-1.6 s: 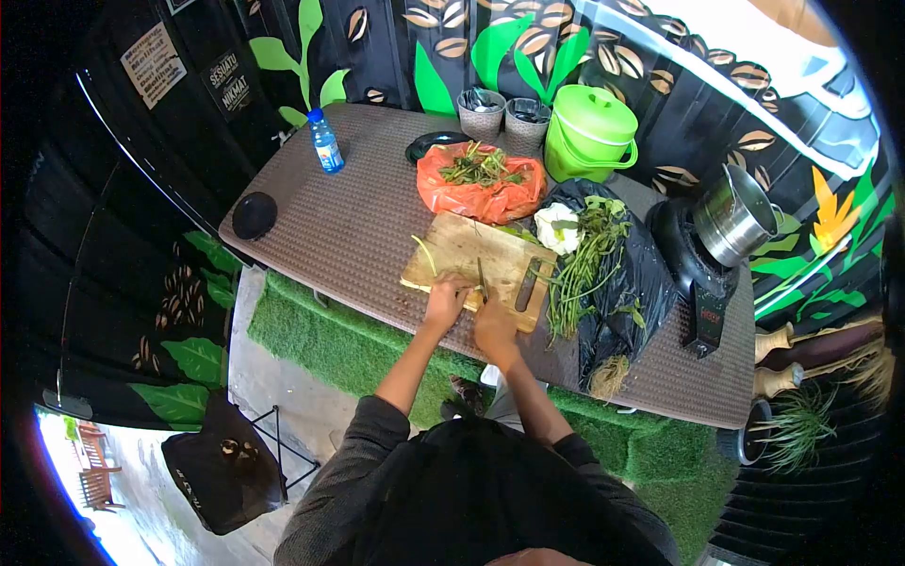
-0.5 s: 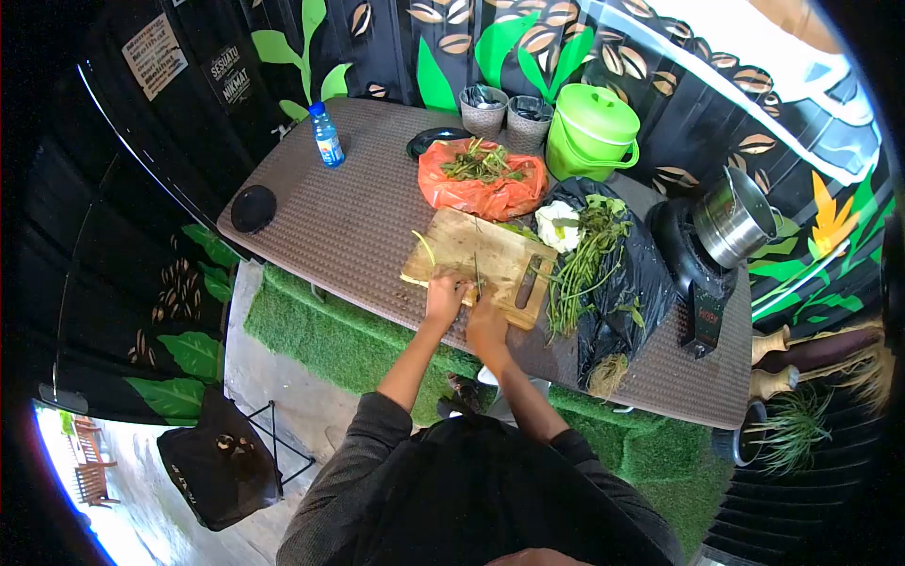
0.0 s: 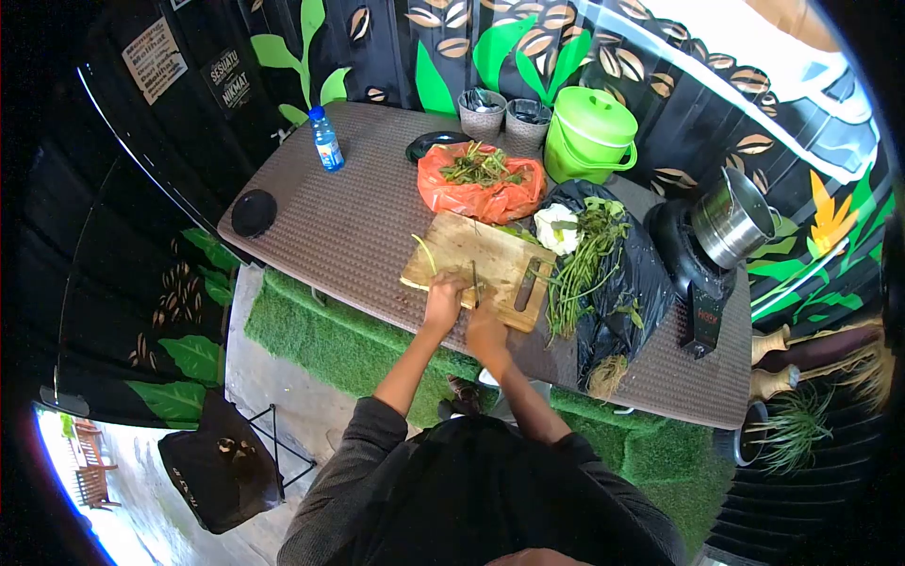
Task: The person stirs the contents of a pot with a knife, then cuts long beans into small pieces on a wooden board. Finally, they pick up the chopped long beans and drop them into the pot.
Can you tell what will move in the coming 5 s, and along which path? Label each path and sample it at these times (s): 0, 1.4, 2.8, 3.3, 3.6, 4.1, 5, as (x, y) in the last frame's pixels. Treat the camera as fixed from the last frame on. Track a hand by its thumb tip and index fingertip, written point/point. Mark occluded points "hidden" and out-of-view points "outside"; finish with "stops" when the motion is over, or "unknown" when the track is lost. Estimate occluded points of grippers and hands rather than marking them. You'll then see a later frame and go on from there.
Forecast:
left hand: (462, 285)/(468, 280) (459, 282)/(457, 274) (453, 289)/(451, 280) (462, 284)/(462, 281) (459, 287)/(463, 280) (458, 284)/(457, 280) (451, 284)/(450, 273)

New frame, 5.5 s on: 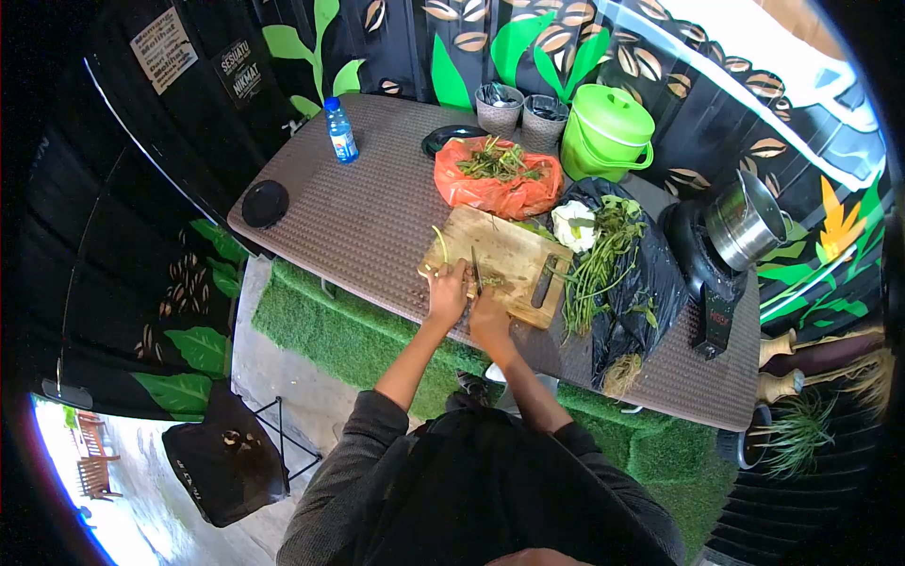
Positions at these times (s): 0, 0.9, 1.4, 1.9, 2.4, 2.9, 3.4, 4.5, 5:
long bean: (431, 273) (468, 278) (474, 278) (473, 280) hidden hidden hidden hidden hidden

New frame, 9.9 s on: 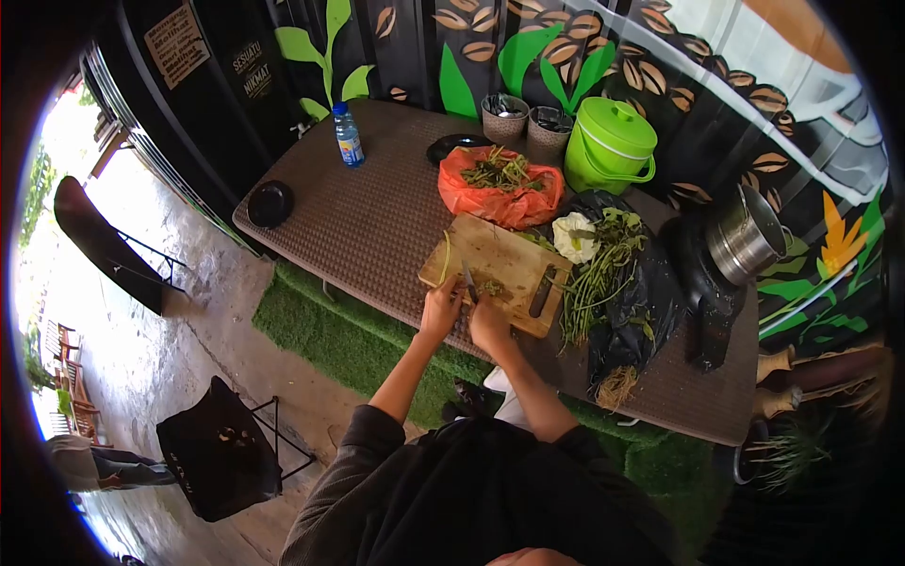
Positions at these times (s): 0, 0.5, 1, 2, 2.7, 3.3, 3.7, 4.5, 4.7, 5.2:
kitchen knife with black handle: (471, 286) (465, 287) (478, 285) (472, 287) (476, 283) (495, 278) (494, 280) (519, 249) (522, 247) (533, 251)
left hand: (461, 287)/(459, 280) (460, 288)/(457, 281) (469, 283)/(466, 271) (464, 284)/(464, 272) (464, 283)/(462, 269) (467, 255)/(478, 253) (474, 240)/(479, 236) (492, 214)/(504, 209) (491, 214)/(502, 207) (493, 221)/(502, 211)
right hand: (468, 305)/(481, 292) (465, 306)/(477, 301) (480, 303)/(489, 300) (470, 306)/(480, 302) (477, 298)/(485, 296) (497, 294)/(491, 294) (505, 285)/(497, 300) (534, 254)/(527, 269) (537, 251)/(533, 264) (548, 260)/(547, 270)

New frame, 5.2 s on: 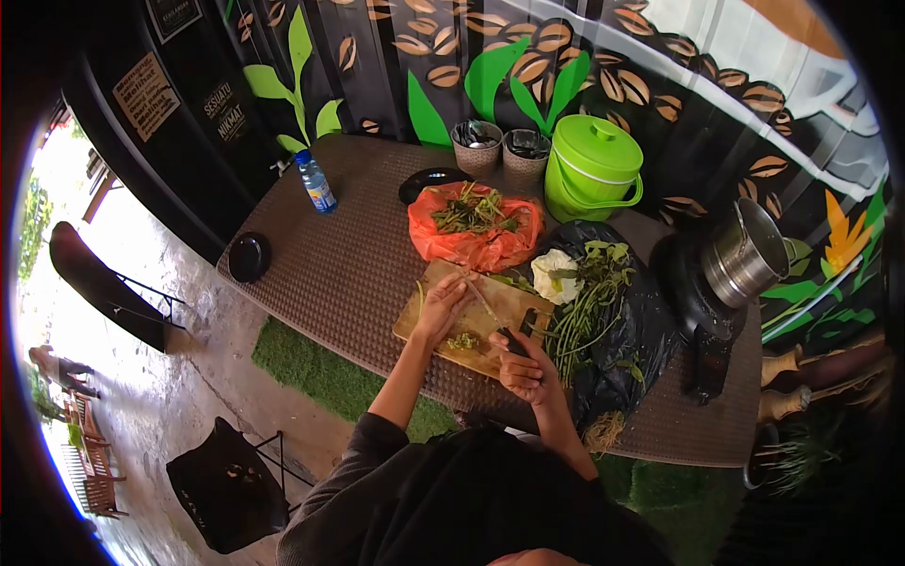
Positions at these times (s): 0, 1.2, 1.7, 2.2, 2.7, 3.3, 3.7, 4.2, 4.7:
kitchen knife with black handle: (496, 318) (524, 294) (485, 320) (496, 328) (477, 254) (471, 266) (490, 296) (485, 318) (476, 345)
long bean: (420, 301) (420, 301) (420, 301) (420, 301) hidden hidden hidden (422, 293) (413, 345)
left hand: (460, 278)/(469, 265) (470, 243)/(490, 244) (445, 317)/(434, 271) (447, 296)/(453, 290) (435, 235)/(443, 239) (414, 234)/(445, 238) (421, 239)/(438, 240) (431, 312)/(420, 293) (485, 339)/(460, 295)
right hand: (514, 326)/(511, 339) (525, 304)/(535, 295) (495, 338)/(500, 329) (513, 347)/(503, 347) (487, 275)/(493, 269) (477, 286)/(485, 276) (498, 309)/(497, 309) (496, 342)/(505, 329) (489, 367)/(495, 355)

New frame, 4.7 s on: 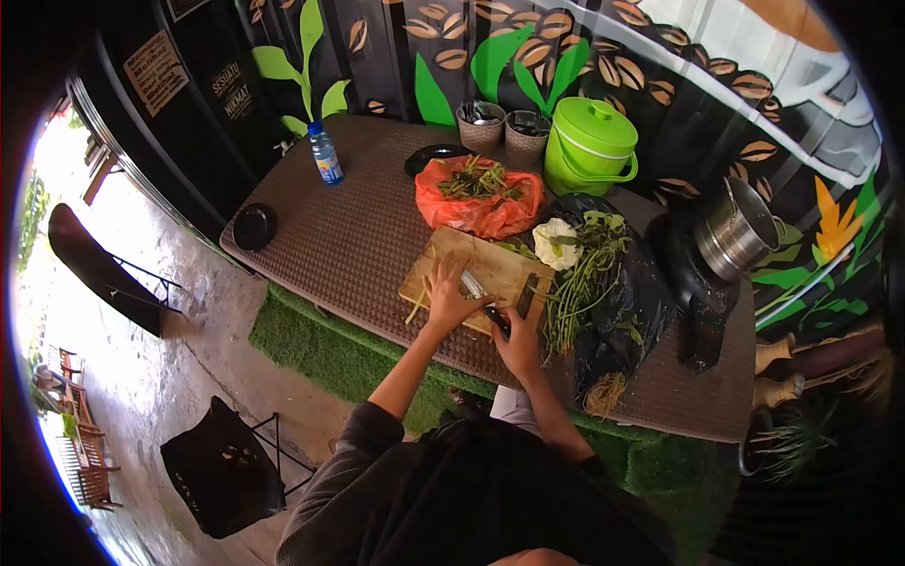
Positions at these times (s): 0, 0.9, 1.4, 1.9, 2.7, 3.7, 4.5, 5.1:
kitchen knife with black handle: (482, 300) (502, 328) (478, 326) (477, 322) (468, 305) (459, 295) stops
long bean: (420, 303) (406, 292) (430, 275) (432, 296) (407, 305) (406, 321) stops
left hand: (490, 296)/(468, 252) (445, 275)/(446, 265) (425, 292)/(421, 281) (431, 300)/(439, 292) (437, 297)/(436, 291) (447, 301)/(443, 293) stops
right hand: (495, 321)/(501, 309) (505, 336)/(509, 329) (480, 331)/(486, 324) (477, 326)/(481, 332) (467, 326)/(481, 305) (461, 318)/(475, 298) (460, 318)/(473, 304) (454, 319)/(468, 298)

